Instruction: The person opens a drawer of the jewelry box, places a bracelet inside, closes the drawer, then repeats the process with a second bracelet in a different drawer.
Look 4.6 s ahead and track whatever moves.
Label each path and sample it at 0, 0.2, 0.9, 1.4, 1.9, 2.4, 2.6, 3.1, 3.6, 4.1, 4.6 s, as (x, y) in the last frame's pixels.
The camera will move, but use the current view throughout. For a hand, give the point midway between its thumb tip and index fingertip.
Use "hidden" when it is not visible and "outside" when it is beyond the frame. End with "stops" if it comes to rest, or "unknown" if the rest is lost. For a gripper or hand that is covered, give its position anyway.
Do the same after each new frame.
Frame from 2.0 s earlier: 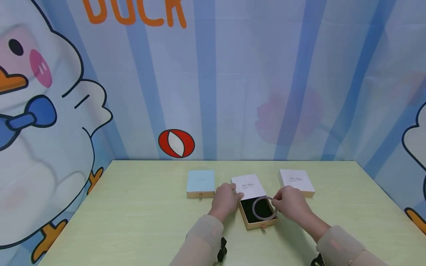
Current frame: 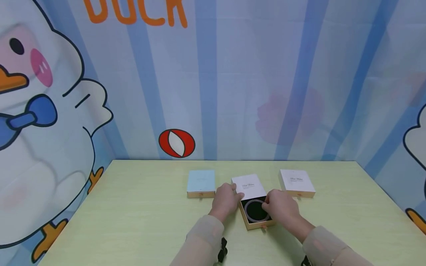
right hand: (261, 202) (260, 202) (260, 203) (259, 205) (267, 195) (271, 206) (272, 207) (274, 208) (274, 207) stops

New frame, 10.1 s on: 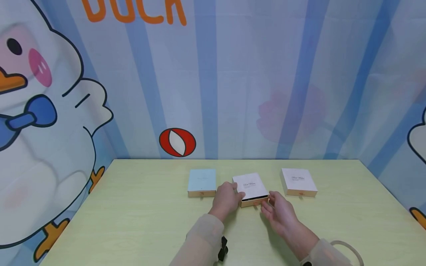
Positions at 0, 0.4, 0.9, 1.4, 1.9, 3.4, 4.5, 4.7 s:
white jewelry box with sliding drawer: (250, 189) (251, 189) (250, 188) (251, 188) (250, 188) (243, 181) stops
right hand: (266, 188) (265, 187) (265, 187) (266, 187) (266, 187) (258, 182) (257, 183) (265, 181)

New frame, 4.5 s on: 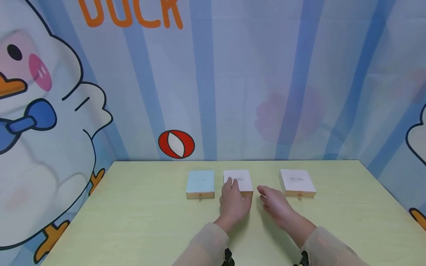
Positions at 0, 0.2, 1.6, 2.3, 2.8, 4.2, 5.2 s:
white jewelry box with sliding drawer: (298, 183) (298, 183) (298, 183) (298, 184) (294, 185) (284, 191) (278, 197)
left hand: (239, 182) (244, 182) (280, 187) (287, 189) (281, 189) (270, 193) (264, 198)
right hand: (256, 184) (264, 182) (306, 177) unknown

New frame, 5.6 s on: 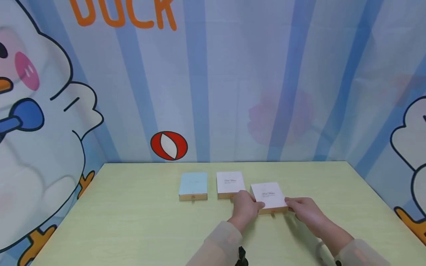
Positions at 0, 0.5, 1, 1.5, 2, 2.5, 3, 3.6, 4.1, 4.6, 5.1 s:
right hand: (280, 195) (280, 199) (271, 208) (268, 209) (268, 208) (269, 210) (270, 211) (270, 213) (271, 215) stops

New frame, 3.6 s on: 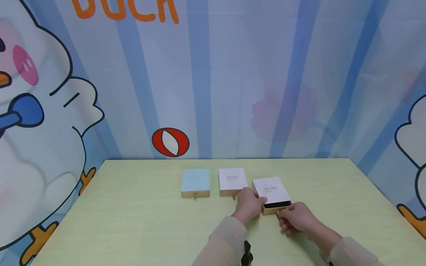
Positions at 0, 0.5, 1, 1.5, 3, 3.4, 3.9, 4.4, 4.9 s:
right hand: (273, 211) (274, 213) (274, 213) (275, 215) (277, 220) (278, 221) (278, 222) stops

